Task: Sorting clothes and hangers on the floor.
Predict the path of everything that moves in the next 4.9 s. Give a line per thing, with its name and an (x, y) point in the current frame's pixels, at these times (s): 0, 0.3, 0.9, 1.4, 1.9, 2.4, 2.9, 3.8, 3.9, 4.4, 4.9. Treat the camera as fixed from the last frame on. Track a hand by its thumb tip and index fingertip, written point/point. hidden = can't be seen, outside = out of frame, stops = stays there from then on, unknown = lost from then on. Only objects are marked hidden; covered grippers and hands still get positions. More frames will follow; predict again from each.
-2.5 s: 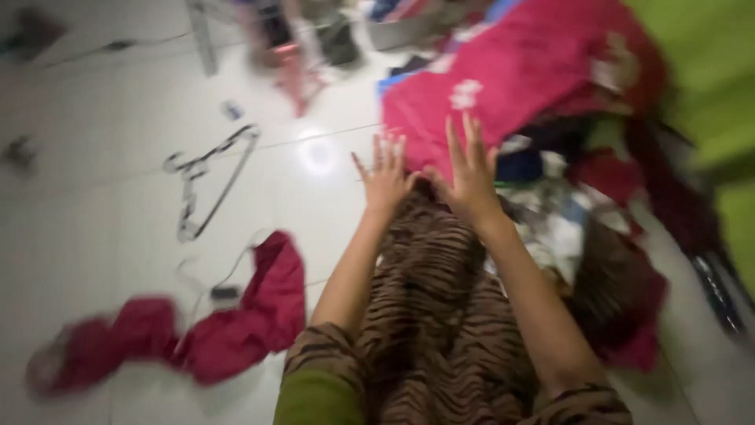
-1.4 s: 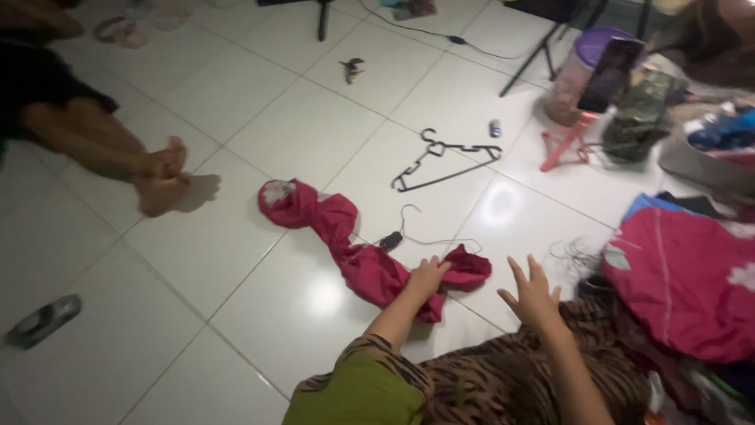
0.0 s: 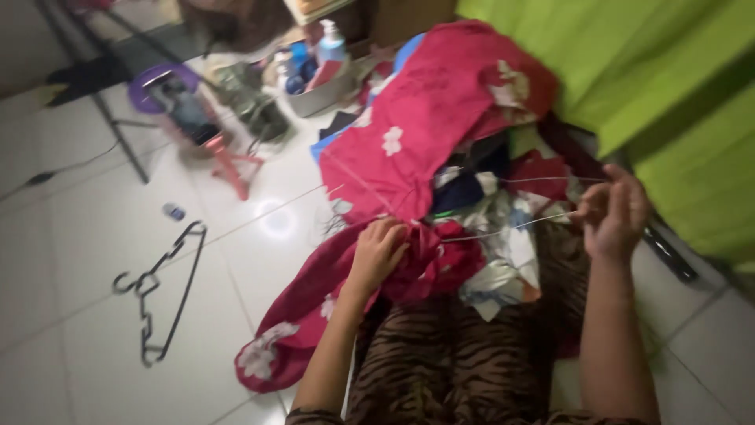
red floral cloth: (348, 283) (371, 264) (456, 243) (420, 275) (447, 327) stops
thin wire hanger: (525, 207) (524, 223) hidden hidden (547, 183) (335, 237) (294, 244) (294, 287) (293, 292) (276, 310) (274, 306)
black plastic hanger: (165, 293) (165, 293) (165, 293) (165, 293) (165, 293) (165, 293) (165, 293) (165, 293) (165, 293) (165, 293) (275, 306)
left hand: (408, 245)/(404, 225) (411, 243)/(408, 240) (461, 240)/(455, 230) (366, 394)/(391, 372) (467, 235)/(470, 201) (300, 228)/(291, 226) (205, 323)/(177, 314) (218, 346)/(210, 338) (226, 338)/(252, 328) (232, 369)/(252, 363) (228, 370)/(249, 373)
right hand: (621, 183)/(606, 171) (628, 209)/(602, 203) (483, 192)/(473, 186) (526, 185)/(513, 184) (566, 180)/(549, 182) (407, 211)/(404, 213) (360, 219)/(359, 223) (346, 242)/(345, 247) (341, 244)/(343, 252) (338, 250)/(330, 231) (375, 221)/(364, 207)

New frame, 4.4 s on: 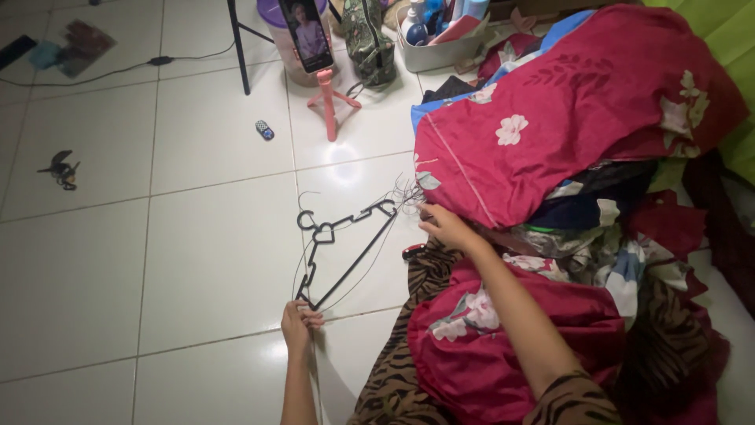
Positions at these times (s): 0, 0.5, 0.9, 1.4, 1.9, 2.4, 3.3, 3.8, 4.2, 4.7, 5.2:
thin wire hanger: (342, 262) (337, 256) (331, 240) (334, 239) (334, 239) (334, 239) (334, 239) (334, 239) (334, 239) (334, 239) hidden
red floral cloth: (572, 109) (572, 109) (589, 100) (622, 118) (628, 141) (609, 141) (596, 150) (572, 148) stops
thin wire hanger: hidden hidden hidden hidden hidden (635, 208) (630, 173) (480, 216) (377, 210) (308, 206) (330, 235)
left hand: (288, 301)/(306, 303) (284, 301)/(300, 309) (299, 297)/(275, 298) (431, 224)/(430, 219) (616, 268)/(611, 237) (569, 289)/(579, 273) (563, 298)/(570, 280) (509, 275)/(509, 242) (347, 262)/(355, 257) (274, 252)/(290, 249) (289, 262)/(297, 259)
right hand: (420, 225)/(418, 203) (468, 209)/(462, 190) (496, 198)/(496, 189) (611, 222)/(609, 206) (628, 270)/(617, 249) (653, 190)/(663, 178) (659, 99)/(625, 141) (452, 157)/(467, 158) (391, 190)/(391, 175) (389, 230)/(382, 206) (393, 229)/(401, 208)

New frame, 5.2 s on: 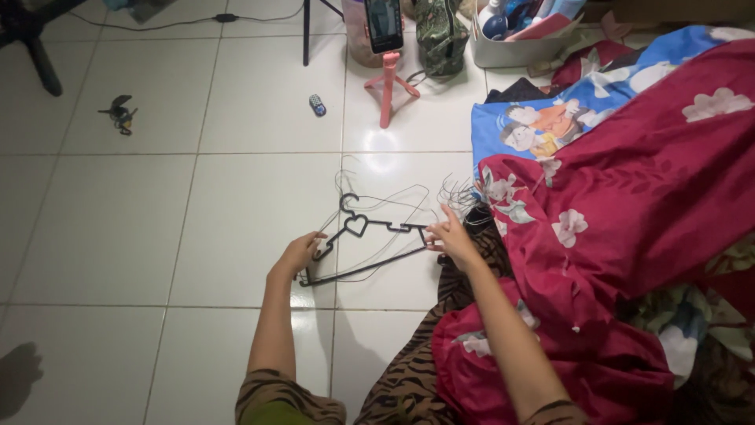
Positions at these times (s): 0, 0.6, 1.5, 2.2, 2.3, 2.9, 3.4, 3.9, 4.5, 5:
red floral cloth: (631, 177) (662, 178) outside stops
thin wire hanger: (366, 218) (370, 236) hidden hidden hidden hidden hidden hidden hidden hidden
blue cartoon-print cloth: (549, 118) (549, 118) (549, 118) (595, 183) (594, 185) (595, 191) (563, 196) (594, 182) (665, 198) (646, 201)
thin wire hanger: hidden hidden hidden hidden hidden (473, 186) hidden hidden outside (725, 222)
left hand: (320, 239)/(328, 237) (326, 256)/(315, 243) (500, 215)/(499, 208) (508, 195)/(522, 181) (493, 197)/(514, 186) (493, 205)/(490, 204) (518, 211)/(518, 209) (570, 248)/(570, 219) (608, 295)/(591, 284) (617, 351)/(616, 334)
right hand: (432, 225)/(443, 204) (515, 220)/(508, 189) (547, 224)/(552, 200) (573, 265)/(573, 259) (587, 263)/(585, 256) (568, 256)/(570, 248) (547, 259)/(544, 245) (586, 255)/(583, 246) outside/(749, 191) outside/(752, 180)

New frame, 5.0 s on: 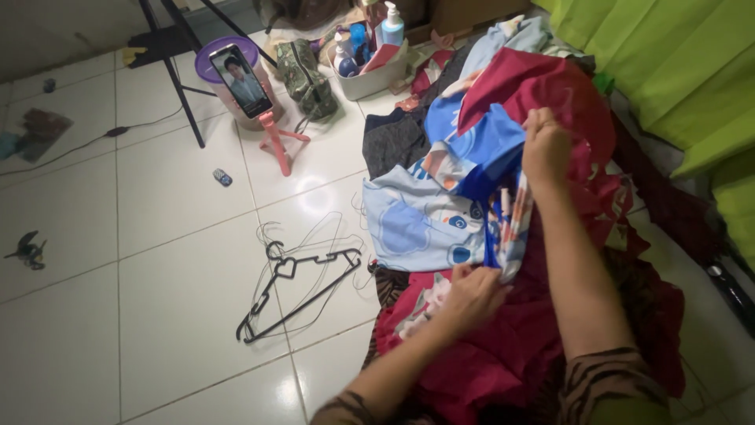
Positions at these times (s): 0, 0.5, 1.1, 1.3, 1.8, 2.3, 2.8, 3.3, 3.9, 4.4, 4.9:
black plastic hanger: (295, 288) (295, 288) (295, 288) (295, 288) (295, 288) (295, 288) (295, 288) (289, 294) (275, 302) (253, 313) (253, 313)
blue cartoon-print cloth: (484, 165) (478, 152) (492, 184) (492, 184) (492, 184) (492, 184) (492, 184) (492, 184) (491, 169) (551, 194) (540, 204)
thin wire hanger: (531, 159) (526, 160) (468, 253) (421, 244) (332, 260) (293, 276) (292, 272) (288, 283) hidden hidden hidden
light blue panda-print cloth: (419, 218) (419, 218) (419, 218) (419, 218) (419, 218) (419, 218) (419, 218) (419, 218) (419, 218) (419, 218) (439, 201)
left hand: (508, 290)/(500, 276) (512, 263)/(490, 232) (418, 242)/(452, 250) (419, 320)/(429, 308) (311, 335)/(314, 323) (236, 344)/(252, 342) (252, 325)/(246, 330) (248, 318)/(230, 319) (235, 328)/(215, 321) (344, 261)/(339, 256) (365, 233)/(370, 237)
right hand: (538, 109)/(532, 124) (524, 126)/(516, 142) (477, 172)/(472, 182) (405, 181)/(415, 191) (328, 209)/(338, 222) (329, 245)/(329, 240) (335, 232)/(328, 230) (330, 238)/(324, 235) (442, 202)/(438, 173) (565, 224)/(569, 202) (480, 229)/(476, 229)

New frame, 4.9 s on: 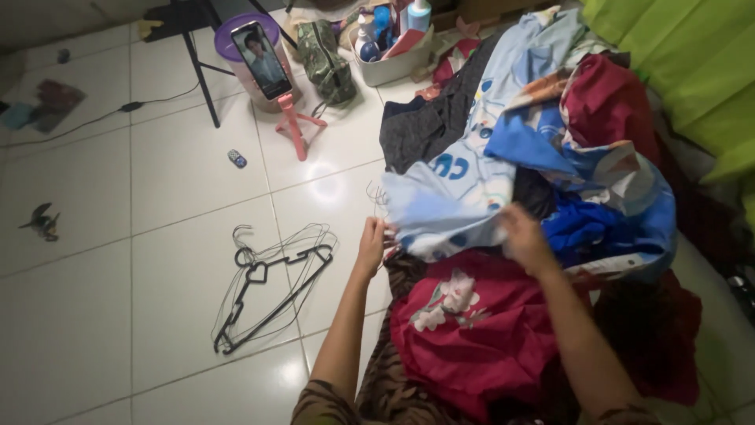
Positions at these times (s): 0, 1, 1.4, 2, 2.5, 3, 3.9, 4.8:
light blue panda-print cloth: (460, 189) (466, 192) (465, 187) (442, 176) (454, 184) (473, 194) (455, 206) (493, 197)
thin wire hanger: hidden hidden hidden (423, 230) (483, 240) (548, 189) (269, 270) hidden
left hand: (381, 219)/(385, 224) (404, 232)/(418, 230) (440, 225)/(438, 215) (365, 174)/(358, 163) (406, 184)/(410, 173) (504, 277)/(512, 259) (235, 339)/(247, 332) (224, 338)/(208, 343)
right hand: (500, 218)/(496, 218) (439, 254)/(448, 250) (438, 243)/(433, 229) (489, 250)/(472, 238) (557, 253)/(529, 252) (609, 168)/(565, 155) (301, 254)/(298, 219) (434, 244)/(429, 211)

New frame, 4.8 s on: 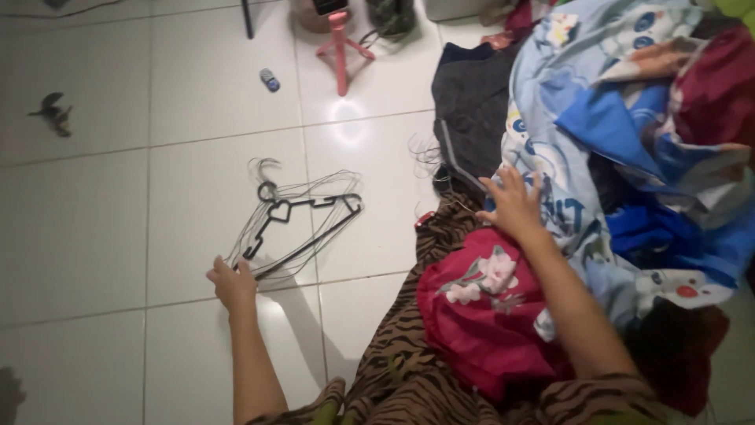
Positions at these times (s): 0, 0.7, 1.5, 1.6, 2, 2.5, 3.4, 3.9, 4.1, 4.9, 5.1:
light blue panda-print cloth: (554, 177) (583, 185) stops
dark gray garment: (474, 124) (474, 124) (527, 140) (528, 140) (531, 150) (508, 148) (508, 148) (500, 139) (509, 143) (644, 195) (644, 195)
thin wire hanger: hidden (464, 196) (509, 171) (511, 173) (516, 187) (563, 154) (284, 219) hidden hidden hidden hidden
navy blue garment: (462, 54) (462, 54) (462, 54) (462, 54) (462, 54) (462, 54) (462, 54) (462, 54) (462, 54) (554, 186) (541, 194)
left hand: (244, 259)/(227, 260) (452, 216)/(444, 201) (497, 144)/(479, 109) (490, 129)/(479, 90) (469, 104)/(482, 95) (492, 226)/(471, 165) (242, 265)/(252, 273) (241, 262)/(233, 262) (311, 228)/(313, 224) (548, 138)/(576, 94) (533, 131)/(556, 105)
right hand: (480, 214)/(486, 177) (544, 204)/(538, 190) (559, 217)/(559, 191) (557, 218)/(558, 193) (596, 250)/(588, 221) (651, 162)/(633, 120) (452, 185)/(447, 176) (479, 181)/(483, 174) (492, 179)/(494, 175) (608, 271)/(596, 258) (592, 293)/(583, 282)

